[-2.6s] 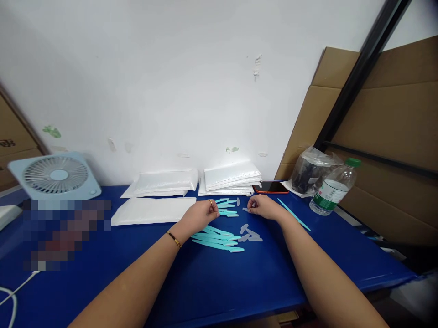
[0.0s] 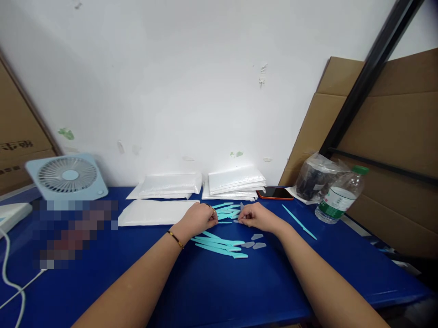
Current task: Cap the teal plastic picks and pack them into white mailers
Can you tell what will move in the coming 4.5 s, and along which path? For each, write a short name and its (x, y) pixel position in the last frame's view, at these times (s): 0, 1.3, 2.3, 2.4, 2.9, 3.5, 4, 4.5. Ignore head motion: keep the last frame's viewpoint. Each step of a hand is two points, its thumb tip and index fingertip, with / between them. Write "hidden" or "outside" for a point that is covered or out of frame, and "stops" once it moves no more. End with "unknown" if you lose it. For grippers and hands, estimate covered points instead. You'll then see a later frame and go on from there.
clear plastic cap: (259, 245) (259, 245) (259, 245) (259, 245) (259, 245) (259, 245) (247, 241) (244, 237)
clear plastic cap: (248, 244) (248, 244) (248, 244) (248, 244) (243, 237) (239, 226) hidden hidden
left hand: (217, 221)/(215, 224) (220, 227)/(221, 231) (224, 229)/(222, 231) (224, 227)/(223, 228) (221, 238)/(218, 236) (226, 229)/(224, 229) (223, 242)/(220, 239) (224, 242)/(220, 239)
right hand: (242, 222)/(239, 223) (251, 229)/(248, 228) (242, 230)/(239, 230) (241, 228)/(238, 228) (249, 241)/(248, 238) (243, 231)/(242, 228) (253, 244)/(250, 240) (248, 242)/(246, 239)

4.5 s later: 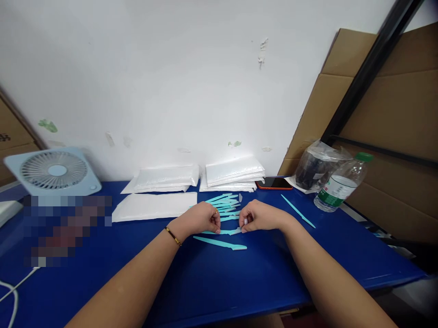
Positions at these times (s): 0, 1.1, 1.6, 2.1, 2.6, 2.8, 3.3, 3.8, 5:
bunch of teal plastic picks: (224, 206) (224, 206) (224, 206) (224, 206) (227, 208) (226, 206) (233, 213) (236, 204) (236, 237)
teal plastic pick: (221, 243) (226, 245) (221, 213) (215, 219) hidden hidden hidden hidden hidden
left hand: (221, 234)/(218, 231) (227, 248)/(225, 237) (226, 213)/(226, 215) (226, 204)/(225, 208) (227, 213)/(221, 200) (227, 221)/(216, 194) (222, 220)/(224, 212) (230, 214)/(229, 206) (230, 231)/(228, 224)
right hand: (246, 233)/(244, 230) (247, 200)/(240, 200) (249, 198)/(247, 195) (248, 186)/(251, 185) (236, 204)/(240, 204) (238, 215)/(235, 198) (242, 219)/(233, 208) (243, 213)/(230, 199) (246, 238)/(240, 230)

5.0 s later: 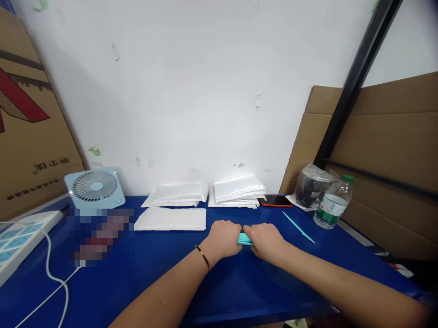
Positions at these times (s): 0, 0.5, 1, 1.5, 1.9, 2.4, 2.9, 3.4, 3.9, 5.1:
white padded mailer: (171, 219) (171, 219) (197, 212) (228, 238) (229, 235) (235, 232) (224, 235) (220, 237) (213, 240) (213, 240)
bunch of teal plastic picks: (244, 239) (258, 267) (286, 257) (300, 252) (284, 236) (271, 234) (261, 240) (261, 240) (250, 242) (252, 242)
left hand: (238, 240)/(237, 235) (239, 238)/(241, 234) (207, 215)/(208, 211) (193, 234)/(176, 214) (234, 254)/(234, 213) (238, 247)/(240, 216) (236, 257)/(235, 220) (234, 262)/(234, 220) (209, 236)/(203, 213) (185, 228)/(190, 223)
right hand: (252, 247)/(247, 240) (253, 287)/(258, 281) (281, 278)/(295, 279) (297, 267)/(305, 264) (297, 247)/(294, 243) (280, 238)/(272, 231) (277, 219)/(268, 210) (264, 220)/(258, 216) (259, 241)/(257, 237) (253, 230)/(247, 228)

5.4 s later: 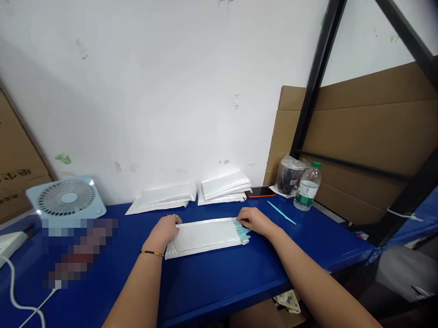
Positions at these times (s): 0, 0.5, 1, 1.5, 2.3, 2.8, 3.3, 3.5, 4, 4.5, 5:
left hand: (175, 229)/(180, 224) (176, 229)/(181, 224) (177, 229)/(181, 225) (177, 229)/(181, 225) (195, 222)/(190, 210) (226, 250)/(222, 219) (227, 250)/(222, 220) (227, 251)/(222, 221) (226, 251)/(222, 221) (234, 258)/(236, 234) (228, 252)/(234, 227)
right hand: (242, 220)/(236, 224) (238, 225)/(235, 225) (246, 232)/(242, 227) (254, 232)/(248, 227) (247, 225)/(246, 224) (248, 238)/(246, 234) (240, 234)/(238, 235) (243, 241)/(240, 239) (237, 231)/(234, 232) (238, 224)/(243, 229) (237, 253)/(228, 235)

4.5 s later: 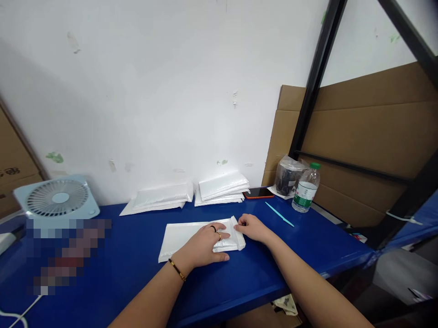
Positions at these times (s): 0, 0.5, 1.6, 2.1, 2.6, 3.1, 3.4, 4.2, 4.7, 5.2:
white padded mailer: (202, 239) (199, 239) (163, 195) (161, 195) (157, 199) (156, 196) stops
white padded mailer: (223, 183) (223, 183) (223, 183) (223, 183) (223, 183) (221, 181) (196, 181) (203, 220) (203, 209) (193, 192)
left hand: (230, 262)/(233, 236) (224, 256)/(231, 229) unknown
right hand: (235, 226)/(240, 231) (233, 256)/(224, 238) (188, 187)/(189, 181) (183, 187)/(185, 185) (200, 177)/(205, 174) (235, 171)/(238, 172) (215, 183)/(211, 180) (228, 215)/(224, 217) (230, 198)/(222, 197) (216, 212)/(211, 213)

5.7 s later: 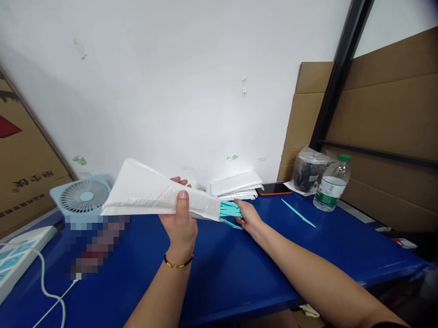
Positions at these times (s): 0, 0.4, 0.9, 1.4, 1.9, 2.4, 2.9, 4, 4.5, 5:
white padded mailer: (162, 195) (151, 191) (179, 223) (165, 230) (161, 227) stops
bunch of teal plastic picks: (230, 211) (228, 218) (228, 224) (232, 217) (237, 219) (243, 226) stops
left hand: (184, 192)/(177, 182) (178, 189)/(168, 178) (199, 233)/(200, 206) (176, 236)/(182, 228) (192, 235)/(195, 222) (224, 211)/(224, 211) (219, 210)/(218, 211) (225, 217)/(223, 216) (220, 214)/(219, 215) (226, 218)/(225, 219)
right hand: (234, 199)/(236, 206) (240, 199)/(243, 209) (232, 226)/(227, 210) (244, 225)/(238, 210) (247, 212)/(243, 211) (245, 208)/(244, 207) (248, 206)/(248, 205) (243, 215)/(243, 213) (251, 209)/(250, 208) (248, 217)/(247, 215)

